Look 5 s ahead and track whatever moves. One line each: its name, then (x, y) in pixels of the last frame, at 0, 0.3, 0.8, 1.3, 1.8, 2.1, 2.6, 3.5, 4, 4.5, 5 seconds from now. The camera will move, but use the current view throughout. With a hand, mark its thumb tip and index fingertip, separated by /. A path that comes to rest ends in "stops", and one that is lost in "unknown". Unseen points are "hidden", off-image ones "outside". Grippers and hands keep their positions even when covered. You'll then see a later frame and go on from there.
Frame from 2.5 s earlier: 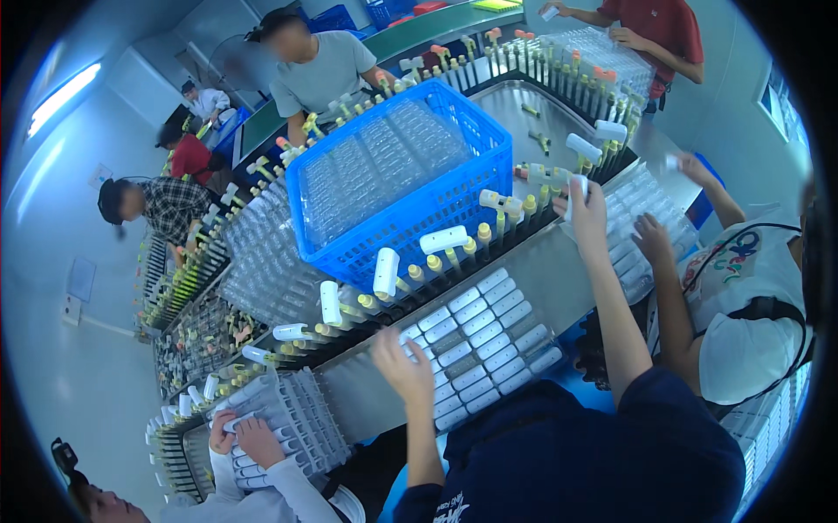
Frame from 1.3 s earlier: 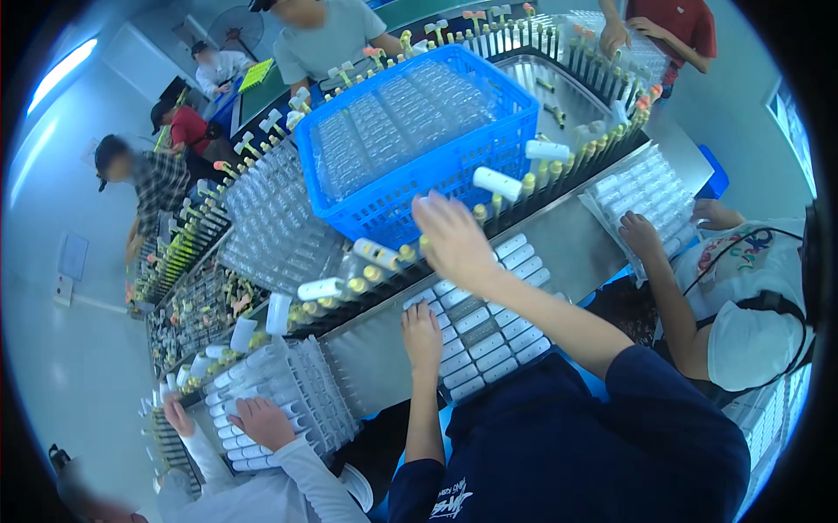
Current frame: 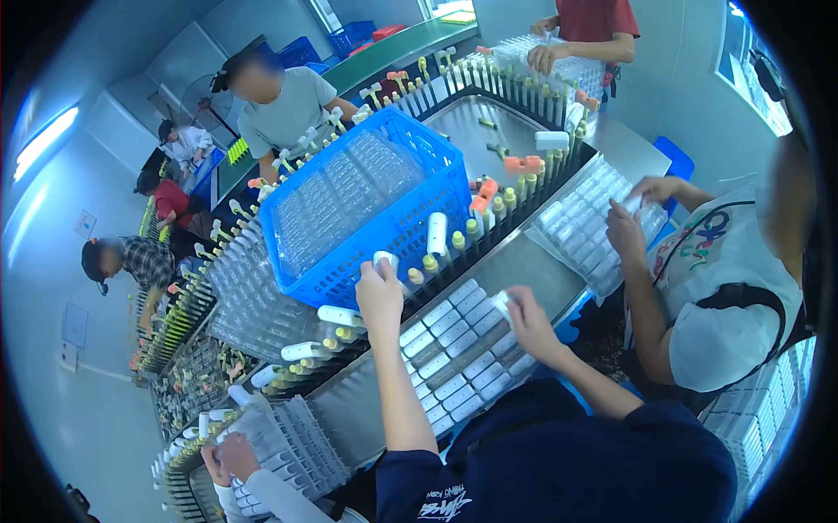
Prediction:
white plastic shell: (385, 263) (352, 295) (271, 372) (271, 372) (271, 372) hidden hidden hidden hidden hidden hidden
white plastic shell: (504, 305) (512, 251) (419, 220) (370, 310) (370, 310) (370, 310) (370, 310) (370, 310) hidden hidden hidden
white plastic shell: hidden (415, 393) (419, 389) (422, 386) (435, 314) (445, 209) (414, 256) (276, 360) (276, 360) hidden hidden
white plastic shell: (471, 301) (471, 301) (471, 301) (468, 298) (485, 286) (495, 278) (510, 266) (492, 221) (396, 247) (355, 306) (355, 306)
left hand: (383, 258)/(376, 266) (363, 296)/(340, 288) (427, 392)/(418, 383) (428, 393)/(422, 381) (437, 318)/(416, 300) (453, 207)/(439, 209) (429, 256)/(409, 247) (413, 409)/(406, 403) (427, 404)/(419, 398) (424, 397)/(417, 387) (452, 410)/(444, 399)
right hand: (503, 307)/(503, 297) (515, 239)/(508, 239) (430, 224)/(436, 202) (466, 315)/(456, 302) (481, 312)/(475, 308) (483, 310)/(477, 305) (527, 256)/(514, 261) (480, 223)/(486, 221) (400, 267)/(409, 240) (475, 363)/(470, 351) (489, 374)/(480, 362)

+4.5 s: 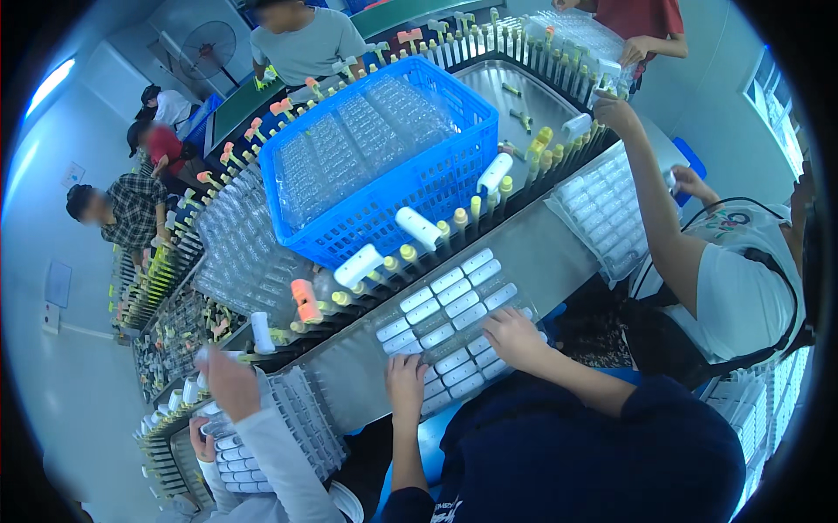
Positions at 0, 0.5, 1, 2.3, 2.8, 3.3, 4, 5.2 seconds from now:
white plastic shell: hidden (434, 380) (434, 355) (369, 251) (369, 251) (369, 251) (369, 251) hidden
white plastic shell: hidden hidden (516, 309) (578, 134) (496, 142) (429, 203) (349, 268) (349, 268)
white plastic shell: hidden hidden hidden (412, 297) (412, 297) (412, 297) (414, 293) (389, 220)
white plastic shell: hidden hidden hidden (480, 266) (480, 266) (477, 267) (473, 269) (505, 273)
left hand: (424, 368)/(418, 357) (453, 384)/(446, 371) (436, 365)/(425, 350) (450, 381)/(442, 368) (447, 376)/(437, 362) (431, 371)/(422, 358) (418, 298)/(412, 285) (368, 228)/(360, 219)
right hand: (484, 336)/(480, 322) (495, 348)/(487, 334) (488, 340)/(483, 326) (572, 133)/(580, 125) (497, 151)/(505, 139) (446, 227)/(443, 189) (478, 274)/(467, 266) (505, 282)/(502, 266)

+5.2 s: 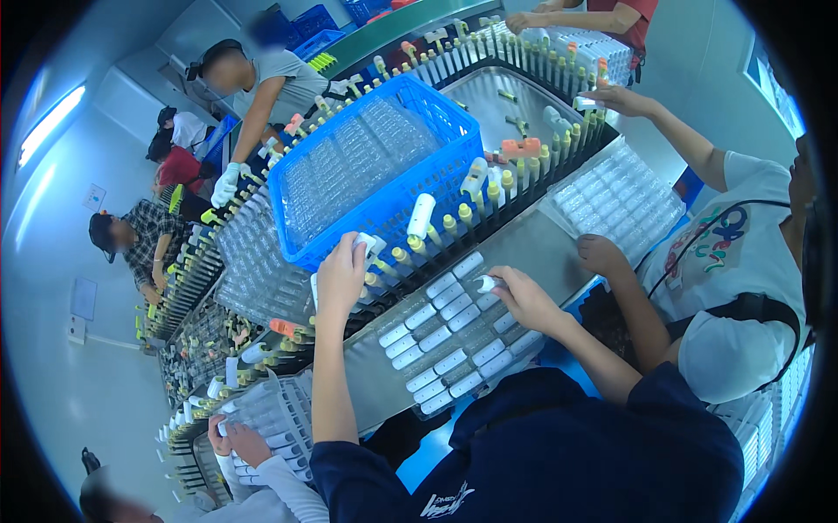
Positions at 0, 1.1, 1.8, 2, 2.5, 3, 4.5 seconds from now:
white plastic shell: (363, 245) (240, 357) (240, 357) (240, 357) (240, 357) hidden hidden
white plastic shell: (488, 284) (388, 229) (311, 311) (311, 311) (311, 311) (311, 311) hidden
white plastic shell: (428, 391) (432, 375) (424, 375) (429, 375) (430, 383) (424, 232) (300, 321)
white plastic shell: hidden hidden hidden hidden (485, 354) (504, 328) (605, 127)
left hand: (363, 245)/(357, 236) (439, 379)/(429, 368) (424, 366)/(418, 357) (436, 380)/(429, 372) (436, 393)/(431, 378) (425, 232)/(417, 226) (433, 379)/(418, 367)
right hand: (495, 291)/(492, 275) (397, 242)/(402, 219) (390, 339)/(373, 313) (481, 365)/(471, 355) (494, 356)/(487, 346) (511, 340)/(512, 322) (598, 128)/(608, 121)

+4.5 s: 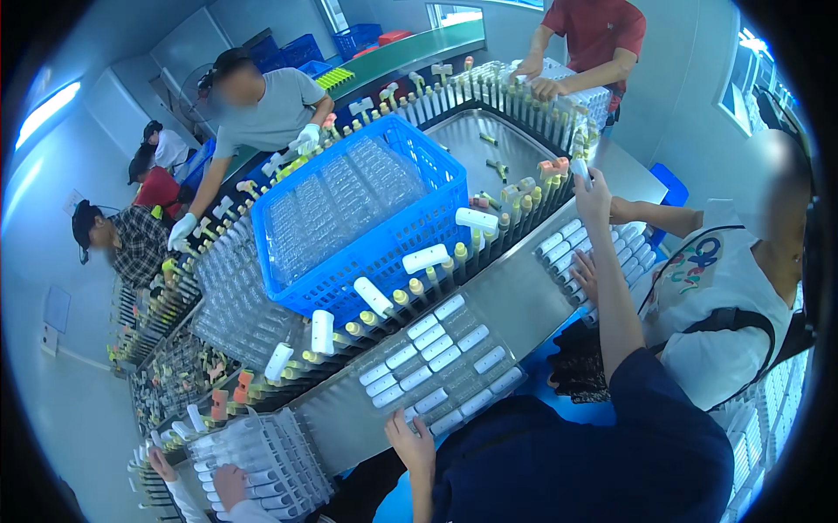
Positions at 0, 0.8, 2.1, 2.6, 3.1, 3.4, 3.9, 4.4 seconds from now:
white plastic shell: (580, 171) (388, 286) (388, 286) (388, 286) hidden hidden hidden hidden
white plastic shell: (406, 416) (402, 418) (414, 389) (363, 313) (329, 311) (298, 350) (229, 413) (229, 413)
white plastic shell: hidden hidden hidden (482, 399) (490, 392) (483, 385) stops
left hand: (415, 420)/(400, 409) (419, 426)/(408, 412) (428, 381)/(412, 370) (375, 294)/(365, 294) (347, 303)/(325, 301) (334, 357)/(309, 348) (417, 404)/(405, 394) (430, 407)/(420, 397)
right hand: (572, 173)/(582, 165) (489, 282)/(488, 251) (477, 417)/(461, 407) (483, 410)/(475, 392) (490, 403)/(485, 384) (483, 398)/(479, 378) (486, 395)/(484, 377) (483, 389)/(482, 372)

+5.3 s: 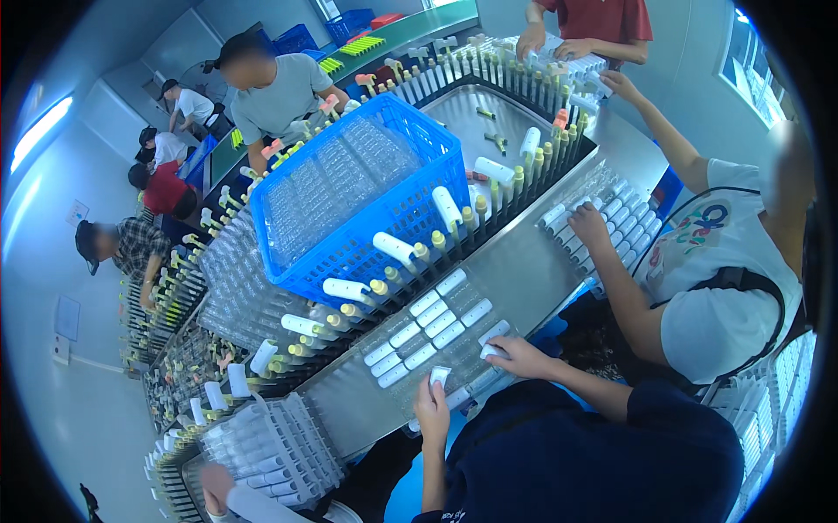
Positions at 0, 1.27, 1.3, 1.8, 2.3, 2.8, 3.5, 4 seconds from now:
white plastic shell: (494, 348) (406, 241) (406, 241) (406, 241) (406, 241) (406, 241) (406, 241) hidden
white plastic shell: (439, 378) (423, 392) (424, 391) (403, 394) (404, 400) (407, 397) (338, 306) (316, 305)
left hand: (439, 383)/(430, 376) (430, 391)/(416, 388) (430, 390)/(417, 386) (410, 390)/(397, 383) (411, 395)/(398, 388) (414, 394)/(403, 386) (354, 307)/(333, 293) (337, 312)/(303, 293)
right hand: (488, 360)/(488, 344) (455, 233)/(440, 200) (450, 238)/(435, 204) (463, 375)/(445, 359) (478, 391)/(463, 380) (488, 388)/(474, 380) (502, 350)/(491, 337) (495, 345)/(485, 334)

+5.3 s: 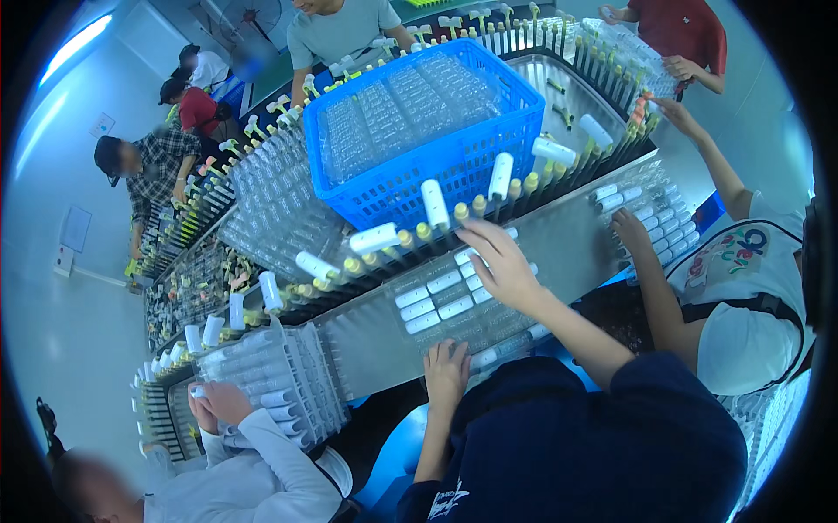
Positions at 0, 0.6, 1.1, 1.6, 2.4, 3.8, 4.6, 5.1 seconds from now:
white plastic shell: hidden (514, 277) (567, 160) (477, 178) (377, 232) (377, 232) hidden hidden
white plastic shell: hidden (486, 356) (480, 357) (477, 355) (487, 308) (445, 180) (333, 246) (333, 246)
white plastic shell: hidden (546, 325) (546, 325) (546, 325) hidden (532, 322) (562, 176) (478, 183)
left hand: (467, 359)/(464, 344) (481, 359)/(477, 347) (483, 368)/(480, 351) (479, 365)/(474, 352) (493, 314)/(483, 294) (448, 195)/(440, 171) (453, 347)/(440, 332) (429, 357)/(420, 346)
right hand: (474, 257)/(466, 232) (522, 277)/(517, 265) (580, 173)/(571, 150) (489, 201)/(476, 169) (542, 337)/(537, 324) (538, 330)/(536, 315) (555, 182)/(554, 166) (477, 187)/(484, 179)

